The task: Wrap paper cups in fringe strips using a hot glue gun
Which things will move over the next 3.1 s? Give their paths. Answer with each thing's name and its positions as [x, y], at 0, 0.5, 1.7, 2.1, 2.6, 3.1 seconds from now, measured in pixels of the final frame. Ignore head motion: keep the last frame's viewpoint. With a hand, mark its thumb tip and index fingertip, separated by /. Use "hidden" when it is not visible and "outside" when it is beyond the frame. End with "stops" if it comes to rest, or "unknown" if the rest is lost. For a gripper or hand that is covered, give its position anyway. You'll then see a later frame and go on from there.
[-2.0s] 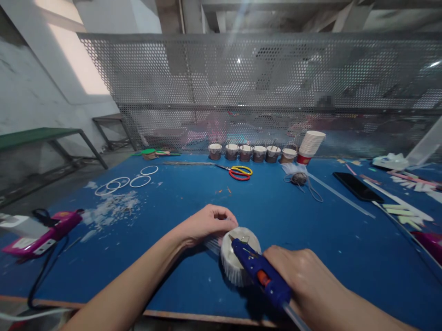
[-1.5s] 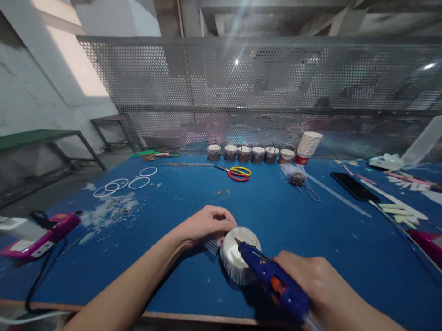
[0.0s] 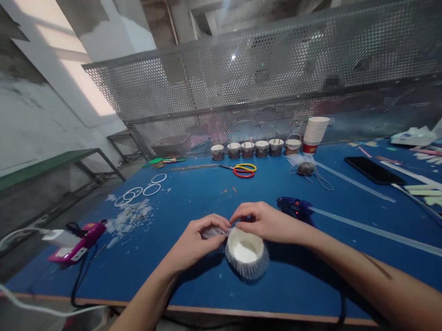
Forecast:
white paper cup wrapped in fringe: [247, 252] [245, 258] [246, 261] stops
small translucent piece of fringe strip: [214, 233] [215, 237] [215, 243] stops
left hand: [226, 236]/[227, 236] [226, 239]/[230, 241] [225, 242]/[230, 247] stops
right hand: [238, 224]/[229, 228] [246, 226]/[241, 235] [234, 234]/[238, 236] [234, 232]/[242, 236] [233, 239]/[235, 239] [236, 236]/[241, 240]

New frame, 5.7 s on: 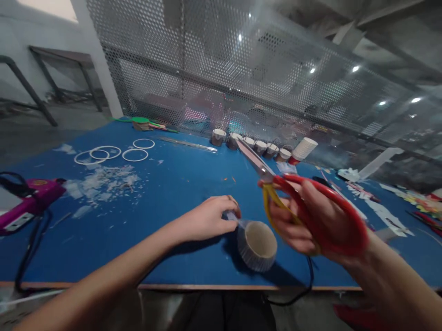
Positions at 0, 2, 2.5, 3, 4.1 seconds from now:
white paper cup wrapped in fringe: [258, 246] [252, 242] [252, 242] [252, 242] [255, 234]
scissors with red and yellow handles: [294, 198] hidden hidden [297, 241] [251, 206]
small translucent piece of fringe strip: [233, 218] [243, 213] [243, 213] [243, 213] [243, 266]
left hand: [234, 223]/[241, 224] [182, 142]/[181, 143] [183, 138]/[181, 140] [212, 203]/[223, 189] [227, 253]/[236, 256]

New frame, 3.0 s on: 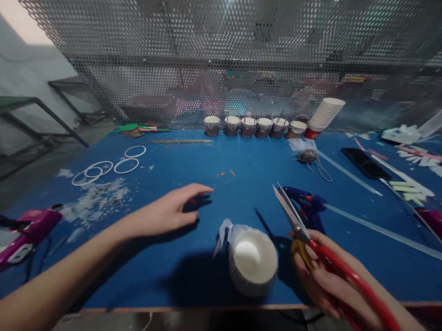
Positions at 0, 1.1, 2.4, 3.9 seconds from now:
white paper cup wrapped in fringe: [253, 261] [252, 248] [257, 249] [259, 251]
scissors with red and yellow handles: [312, 251] [245, 214] [283, 250] [251, 195]
small translucent piece of fringe strip: [223, 235] [223, 309] [241, 272] [239, 228]
left hand: [199, 212]/[213, 192] [215, 277]/[224, 281] [245, 234]/[246, 243] [237, 266]/[245, 245]
right hand: [307, 266]/[289, 241] [243, 231]/[229, 208] [266, 267]/[268, 221] [243, 215]/[242, 180]

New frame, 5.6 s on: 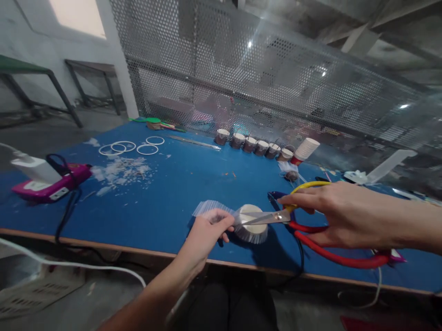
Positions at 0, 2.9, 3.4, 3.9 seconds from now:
scissors with red and yellow handles: [304, 219] hidden [280, 218] [277, 220]

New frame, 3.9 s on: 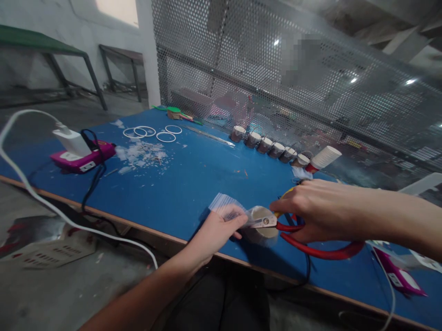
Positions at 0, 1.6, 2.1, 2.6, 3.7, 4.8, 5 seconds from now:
white paper cup wrapped in fringe: [262, 225] [256, 225] [256, 225] [256, 225] [270, 234] [267, 227] [267, 226]
scissors with red and yellow handles: [294, 223] hidden hidden [319, 218] [334, 224] stops
small translucent piece of fringe strip: [225, 204] [221, 168] [237, 160] [261, 178] stops
left hand: [248, 217]/[247, 222] [222, 160]/[220, 160] [241, 149]/[237, 148] [245, 182]/[256, 175] [241, 231]/[255, 225] [270, 242]/[278, 246] [271, 241]/[278, 244]

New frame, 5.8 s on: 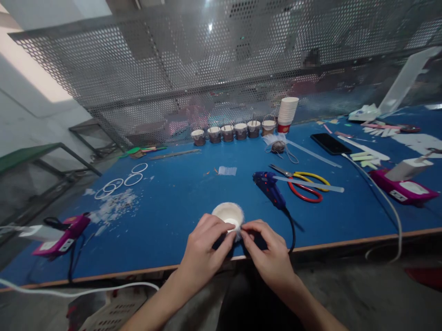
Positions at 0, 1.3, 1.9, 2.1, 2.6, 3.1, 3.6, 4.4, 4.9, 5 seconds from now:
white paper cup wrapped in fringe: [228, 221] [228, 221] [230, 223] [231, 224] [225, 223] [223, 220] [219, 225] [217, 226] [214, 231] [214, 231]
blue hot glue gun: [268, 185] [268, 185] [273, 184] [272, 183] [271, 181] [276, 180] [256, 225] [252, 230] [238, 236] [237, 237]
left hand: [233, 233]/[238, 231] [230, 233]/[234, 231] [227, 239]/[234, 226] [220, 236]/[233, 232] [200, 233]/[210, 227] [204, 235]/[211, 227] [198, 230]/[204, 226] [196, 228]/[202, 229] [196, 222]/[200, 226] [196, 222]/[200, 226]
right hand: [246, 231]/[242, 234] [255, 233]/[245, 223] [277, 190]/[277, 179] [269, 189]/[270, 187] [264, 185]/[272, 188] [268, 187]/[266, 194] [245, 232]/[253, 236] [241, 227]/[246, 233] [233, 227]/[240, 231] [232, 227]/[239, 230]

